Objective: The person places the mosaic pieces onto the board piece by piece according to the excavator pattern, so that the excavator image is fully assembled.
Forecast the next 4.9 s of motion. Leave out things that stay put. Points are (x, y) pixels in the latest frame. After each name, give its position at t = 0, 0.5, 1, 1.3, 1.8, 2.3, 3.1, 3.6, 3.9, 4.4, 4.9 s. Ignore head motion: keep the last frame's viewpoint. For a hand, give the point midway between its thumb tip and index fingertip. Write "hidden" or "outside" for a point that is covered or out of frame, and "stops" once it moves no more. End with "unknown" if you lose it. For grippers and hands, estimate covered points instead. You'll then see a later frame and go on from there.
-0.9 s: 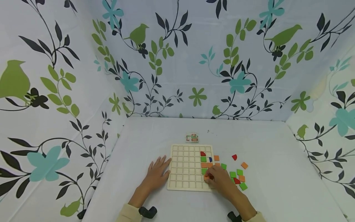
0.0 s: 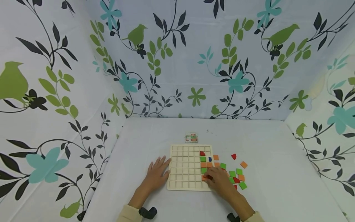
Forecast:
orange square tile: (216, 157) (216, 157) (216, 157) (216, 155) (209, 148) (197, 154) stops
red quarter-circle tile: (234, 157) (234, 157) (234, 157) (234, 157) (234, 157) (234, 157) (234, 157) (229, 155) (226, 154) (227, 156) (224, 154)
right hand: (201, 178) (202, 175) (211, 156) (212, 154) (205, 146) (192, 154) (197, 152) (228, 154) (220, 153) (224, 156) (221, 154)

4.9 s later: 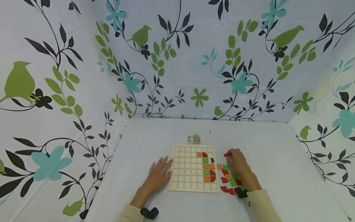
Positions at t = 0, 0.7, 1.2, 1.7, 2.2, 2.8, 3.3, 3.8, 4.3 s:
red quarter-circle tile: (227, 155) (204, 155) (199, 161) stops
green square tile: (242, 174) (242, 174) (242, 174) (242, 174) hidden hidden (238, 170) (238, 170) (232, 162)
right hand: (224, 156) (201, 156) (196, 161) (196, 162) (210, 160) (235, 172) (233, 169) (234, 170) (227, 161)

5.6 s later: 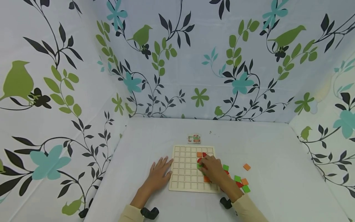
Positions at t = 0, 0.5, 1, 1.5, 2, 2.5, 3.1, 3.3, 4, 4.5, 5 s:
green square tile: (226, 167) (226, 167) (227, 166) (228, 165) (230, 164) (226, 162) (210, 162) (203, 168) (199, 173) stops
right hand: (196, 167) (201, 165) (221, 167) (221, 164) (225, 164) (221, 162) (206, 163) (199, 169) (196, 173) (196, 172) (204, 171)

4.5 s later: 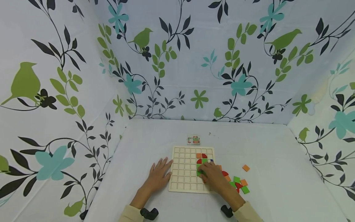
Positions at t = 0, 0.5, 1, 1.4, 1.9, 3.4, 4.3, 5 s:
green square tile: (237, 179) (237, 179) (237, 174) (238, 171) (235, 172) (200, 178) stops
right hand: (195, 173) (204, 171) (233, 175) (229, 171) (229, 171) (195, 179) (196, 180) (217, 167)

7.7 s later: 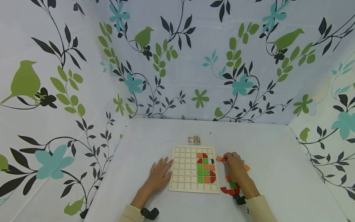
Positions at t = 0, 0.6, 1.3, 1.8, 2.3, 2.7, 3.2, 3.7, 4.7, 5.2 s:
orange square tile: (219, 158) (219, 158) (219, 158) (219, 158) (219, 158) (219, 158) (219, 158) (215, 154) (194, 160) (194, 161)
red quarter-circle tile: (224, 160) (197, 153) (193, 156) stops
right hand: (220, 160) (194, 153) (190, 156) (207, 155) (225, 161) (216, 158) (215, 158) (210, 154) (189, 162) (190, 162)

